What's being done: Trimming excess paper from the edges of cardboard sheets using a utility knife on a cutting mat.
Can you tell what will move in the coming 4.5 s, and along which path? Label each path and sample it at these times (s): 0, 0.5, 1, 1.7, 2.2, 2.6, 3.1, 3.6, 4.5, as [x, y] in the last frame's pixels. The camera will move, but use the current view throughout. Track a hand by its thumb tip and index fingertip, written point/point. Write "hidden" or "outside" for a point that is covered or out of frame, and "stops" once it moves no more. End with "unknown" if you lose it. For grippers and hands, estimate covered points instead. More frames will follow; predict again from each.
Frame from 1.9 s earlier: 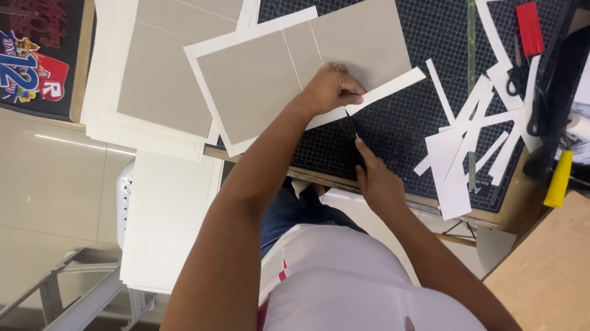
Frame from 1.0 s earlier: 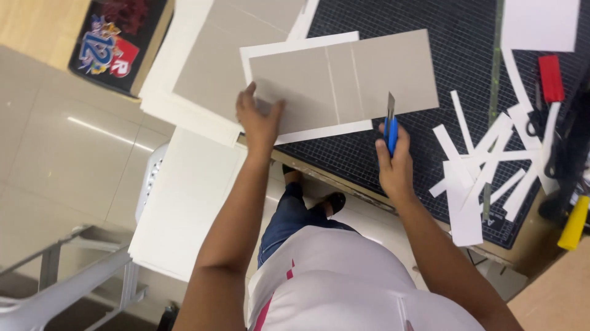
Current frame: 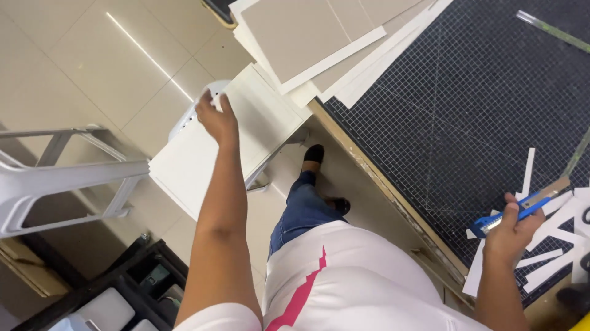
blue utility knife: [519, 210] [508, 207] [507, 208] [506, 208] [512, 206] [519, 207] [539, 184] [523, 156] [510, 158]
grey cardboard sheet with white paper border: [230, 140] [227, 142] [220, 144] [100, 146] [413, 49] [406, 96] [425, 103] [419, 102] [419, 102]
left hand: [220, 96]/[207, 90] [294, 130]/[287, 113] [279, 136]/[288, 123] [72, 157]/[61, 154] outside [337, 91]/[320, 77] [451, 132]/[473, 116] [492, 144]/[507, 130] [491, 146]/[506, 131]
right hand: [516, 206]/[530, 199] [507, 205]/[520, 198] [505, 207]/[515, 201] [503, 206]/[514, 199] [505, 206]/[518, 199] [509, 206]/[524, 200] [525, 188]/[543, 185] [512, 164]/[535, 148] [498, 169]/[516, 154]

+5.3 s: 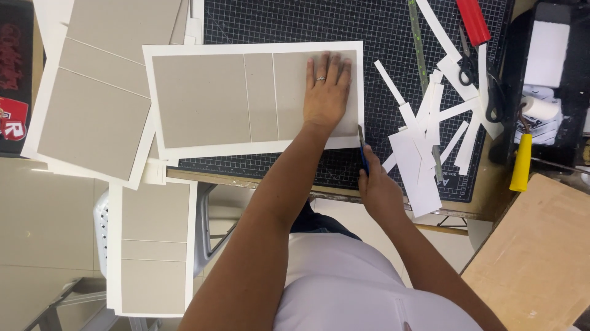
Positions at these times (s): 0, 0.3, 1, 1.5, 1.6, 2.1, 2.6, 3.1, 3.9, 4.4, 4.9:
blue utility knife: [363, 156] [363, 169] [378, 132] [342, 66] [350, 85] [347, 105] [332, 102] [331, 100] [339, 130] [348, 160] [357, 184]
grey cardboard sheet with white paper border: [259, 98] [259, 98] [258, 98] [259, 77] [257, 72] [269, 57] stops
left hand: [348, 82]/[348, 61] [347, 82]/[347, 61] [314, 119]/[309, 101] [272, 122]/[254, 103] [268, 105]/[248, 83] [305, 87]/[301, 61] [314, 93]/[308, 69] [318, 96]/[309, 71] stops
right hand: [362, 172]/[368, 147] [362, 187]/[368, 161] [364, 150]/[377, 134] [341, 85]/[349, 62] [346, 106]/[356, 85] [339, 121]/[354, 94] [328, 113]/[327, 85] [330, 114]/[330, 89] [339, 145]/[338, 119] [350, 177]/[348, 149] [358, 199]/[356, 172]

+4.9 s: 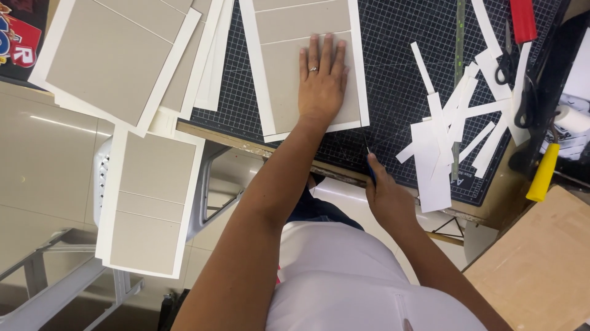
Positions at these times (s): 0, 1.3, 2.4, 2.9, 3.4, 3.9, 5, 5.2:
blue utility knife: [371, 167] [376, 85] [378, 111] [341, 114] [341, 114] [338, 107] [447, 136] [398, 133]
grey cardboard sheet with white paper border: [302, 25] [299, 21] [313, 30] stops
left hand: [348, 69]/[343, 41] [276, 93]/[264, 75] [243, 19]/outside [312, 92]/[307, 77] [313, 92]/[307, 79] [316, 90]/[307, 80] [252, 35]/[248, 19] [275, 6]/outside
right hand: [368, 183]/[372, 155] [366, 93]/[393, 66] [372, 123]/[394, 90] [339, 126]/[333, 94] [342, 127]/[335, 96] [344, 124]/[335, 95] [438, 145]/[455, 118] [391, 135]/[420, 110]

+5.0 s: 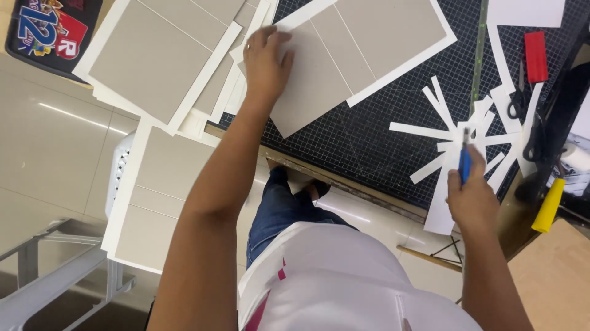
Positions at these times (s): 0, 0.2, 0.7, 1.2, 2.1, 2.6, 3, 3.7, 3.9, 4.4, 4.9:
blue utility knife: [465, 163] [418, 156] [443, 130] [461, 128] [428, 101] [431, 50] [413, 25] [406, 28] [406, 32] [394, 70] [387, 98]
grey cardboard sheet with white paper border: [343, 52] [344, 53] [392, 85] [361, 47] [345, 79] [345, 90] [345, 83] stops
left hand: [289, 52]/[287, 38] [311, 29]/[308, 1] [366, 53]/[355, 39] [340, 30]/[336, 25] [315, 81]/[304, 52] [344, 83]/[349, 59] [387, 42]/[394, 23] [387, 42]/[392, 26] [388, 44]/[393, 23] [384, 43]/[391, 26] [389, 39]/[392, 26]
right hand: [456, 170]/[473, 147] [411, 157]/[440, 136] [442, 126]/[465, 115] [459, 122]/[485, 111] [430, 94]/[434, 93] [423, 53]/[436, 45] [408, 40]/[421, 13] [400, 44]/[411, 17] [399, 49]/[410, 22] [388, 86]/[400, 61] [379, 114]/[392, 90]

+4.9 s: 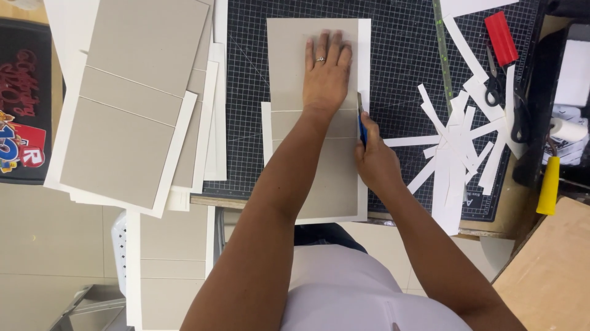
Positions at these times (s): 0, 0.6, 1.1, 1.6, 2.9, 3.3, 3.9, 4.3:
blue utility knife: [362, 125] [363, 131] [369, 132] [386, 167] [343, 161] [373, 140] [345, 164] [344, 164]
grey cardboard sheet with white paper border: [315, 122] [315, 122] [315, 122] [317, 123] [272, 107] stops
left hand: [348, 61]/[349, 46] [347, 61]/[348, 46] [346, 61]/[349, 53] [270, 223]/[253, 215] [307, 131]/[299, 113] stops
right hand: [359, 143]/[366, 115] [359, 149]/[366, 121] [363, 150]/[371, 119] [381, 168]/[403, 146] [345, 174]/[340, 145] [362, 150]/[381, 120] [343, 175]/[338, 146] [342, 175]/[337, 147]

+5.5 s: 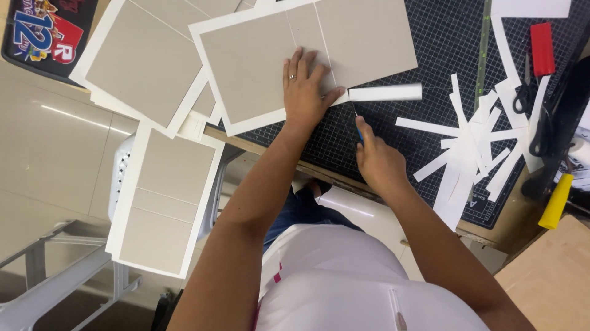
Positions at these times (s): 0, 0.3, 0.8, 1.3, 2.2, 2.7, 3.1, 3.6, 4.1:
blue utility knife: [359, 129] [371, 132] [415, 118] [374, 103] [373, 103] [371, 111] [373, 111] [434, 123] [465, 126]
grey cardboard sheet with white paper border: [306, 55] [306, 55] [308, 55] [299, 33] [196, 51] stops
grey cardboard sheet with white paper border: [164, 202] [164, 202] [164, 202] [164, 202] [164, 192] [131, 219] [172, 170] [267, 56] [300, 63]
white paper strip: [385, 93] [429, 127] stops
left hand: [344, 89]/[327, 73] [346, 91]/[328, 72] [246, 79]/[212, 65] [208, 50]/[209, 52] [214, 166]/[207, 162] [173, 215]/[169, 213] unknown
right hand: [359, 145]/[360, 119] [366, 145]/[374, 118] [404, 115]/[429, 96] [365, 103]/[385, 78] [369, 108]/[381, 82] [366, 115]/[377, 88] [368, 115]/[382, 89] [429, 123]/[454, 104] [459, 124]/[489, 103]

